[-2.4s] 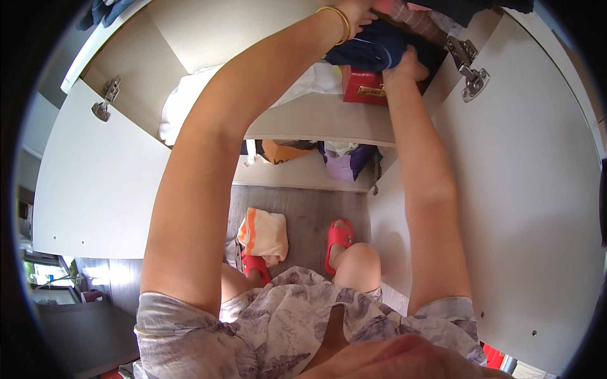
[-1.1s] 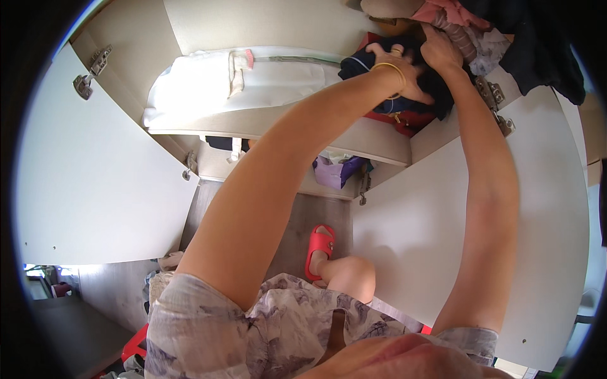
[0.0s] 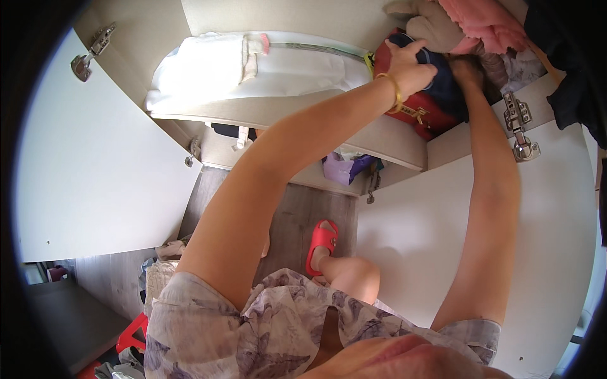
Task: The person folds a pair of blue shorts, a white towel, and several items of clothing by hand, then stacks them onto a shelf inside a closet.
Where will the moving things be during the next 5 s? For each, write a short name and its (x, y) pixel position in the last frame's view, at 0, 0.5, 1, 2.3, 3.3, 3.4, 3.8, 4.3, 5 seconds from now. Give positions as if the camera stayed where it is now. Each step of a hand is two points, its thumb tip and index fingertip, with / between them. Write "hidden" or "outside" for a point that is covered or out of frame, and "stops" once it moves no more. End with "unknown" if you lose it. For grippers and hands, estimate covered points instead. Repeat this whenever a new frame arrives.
navy blue shorts: (434, 76) (434, 62) (427, 58) (425, 72) (449, 88) stops
stack of pink and beige clothes: (465, 27) (478, 26) (460, 37) (423, 36) (470, 42) (470, 43) (459, 38) stops
left hand: (433, 70)/(423, 43) (430, 59)/(419, 32) (440, 104)/(441, 70) (455, 61)/(470, 68) (369, 134)/(382, 114) (351, 141)/(364, 121) (181, 246)/(177, 237) (213, 269)/(208, 265) (248, 249)/(259, 235)
right hand: (450, 54)/(459, 49) (448, 14)/(444, 15) (451, 34)/(448, 31) (429, 21)/(429, 34) (460, 55)/(450, 57) (459, 55)/(449, 57) (431, 88)/(424, 90) (263, 246)/(260, 237) (264, 241)/(260, 227)

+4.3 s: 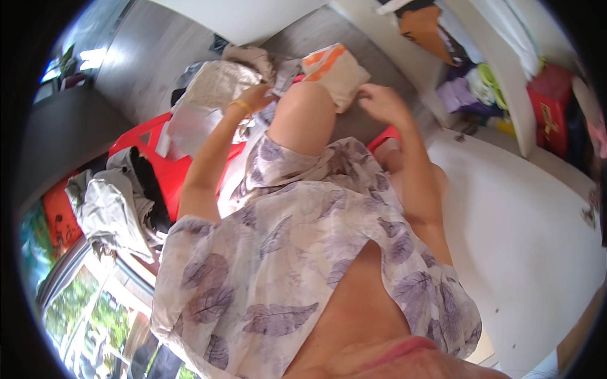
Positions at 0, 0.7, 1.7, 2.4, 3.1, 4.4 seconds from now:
cream towel with orange borders: (336, 74) (330, 75) (336, 30) (420, 82) outside (525, 194)
left hand: (274, 98)/(269, 92) (317, 99)/(337, 92) outside outside unknown
right hand: (363, 99)/(361, 90) (372, 95)/(374, 81) (349, 83)/(382, 39) unknown

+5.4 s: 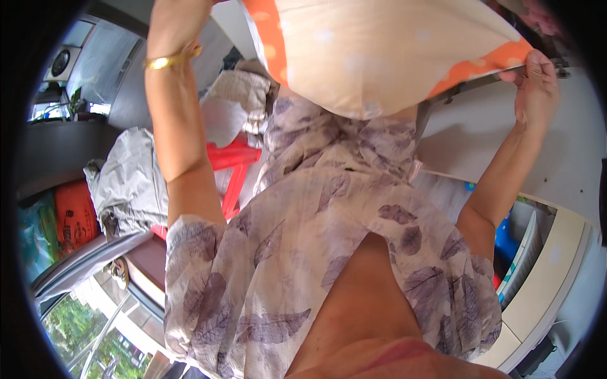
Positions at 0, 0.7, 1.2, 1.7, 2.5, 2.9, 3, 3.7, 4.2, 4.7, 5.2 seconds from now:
cream towel with orange borders: (375, 52) (348, 137) (349, 127) (353, 118) (403, 33) outside outside (438, 4) stops
white towel with pink trim and logos: hidden hidden hidden outside outside outside outside outside (354, 8) (353, 57) (352, 112)
left hand: outside (242, 149)/(243, 150) (291, 82)/(280, 80) (303, 96)/(300, 98) (352, 32)/(353, 33) outside outside outside outside (270, 52)/(289, 45) (267, 93)/(269, 106)
right hand: (533, 58)/(526, 54) (458, 179)/(455, 180) (419, 120)/(423, 120) (412, 123)/(419, 118) (454, 14)/(461, 14) outside outside (377, 25)/(374, 22) (397, 15)/(381, 11) (456, 69)/(441, 56) (439, 123)/(432, 126)

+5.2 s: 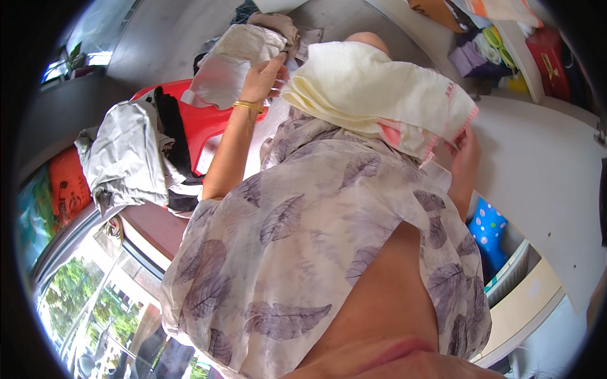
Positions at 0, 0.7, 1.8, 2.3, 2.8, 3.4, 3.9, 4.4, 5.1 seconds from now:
white towel with pink trim and logos: (377, 97) (368, 96) (368, 81) (374, 79) (380, 75) (371, 75) (404, 104) (374, 78) (352, 77)
left hand: (280, 57)/(282, 71) (256, 74)/(266, 65) (438, 7)/(432, 9) (413, 1)/(415, 3) outside outside (422, 41)/(432, 37) outside (409, 82)/(387, 73)
right hand: (466, 124)/(457, 125) (442, 141)/(434, 134) (414, 99)/(409, 85) (438, 83)/(435, 72) (382, 142)/(379, 139) (391, 124)/(391, 107) (411, 104)/(414, 87) (431, 63)/(440, 46) (417, 53)/(404, 53)

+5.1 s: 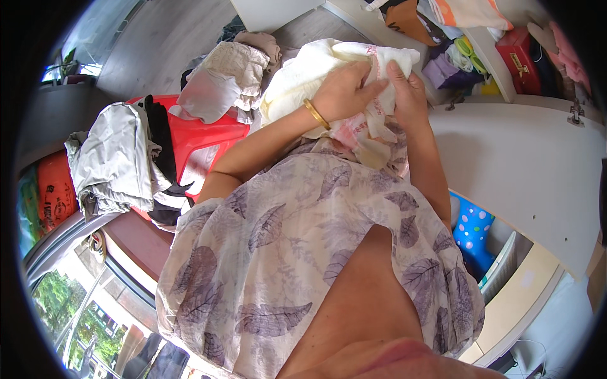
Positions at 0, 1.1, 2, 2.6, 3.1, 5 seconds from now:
white towel with pink trim and logos: (332, 85) (363, 96) (363, 90) (361, 95) (358, 83) (343, 92)
left hand: (384, 90)/(365, 83) (346, 67)/(359, 69) (328, 56)/(339, 54) (351, 68)/(352, 58) (341, 60)/(337, 47) (337, 88)/(336, 80)
right hand: (392, 64)/(380, 65) (423, 59)/(402, 49) (419, 65)/(402, 57) (407, 62)/(397, 55) (393, 40)/(380, 35) (369, 35)/(367, 28)

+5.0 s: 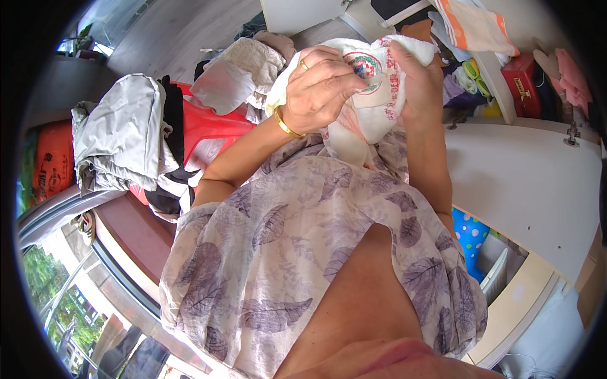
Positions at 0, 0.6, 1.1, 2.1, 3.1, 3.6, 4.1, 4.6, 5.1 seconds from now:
white towel with pink trim and logos: (365, 95) (360, 92) (360, 90) (360, 93) (356, 91) (346, 90) (350, 92) (343, 100) (343, 99)
left hand: (360, 90)/(362, 83) (370, 96)/(374, 80) (366, 83)/(367, 79) (380, 86)/(388, 60) (357, 40)/(361, 46) (199, 11)/(215, 0) (357, 36)/(359, 22) (373, 74)/(383, 73) outside
right hand: (394, 46)/(392, 40) (386, 47)/(385, 42) (403, 41)/(403, 37) (411, 44)/(402, 42) (380, 79)/(380, 65) (395, 82)/(397, 57) (393, 88)/(392, 61) (387, 99)/(381, 72) (395, 100)/(395, 71)

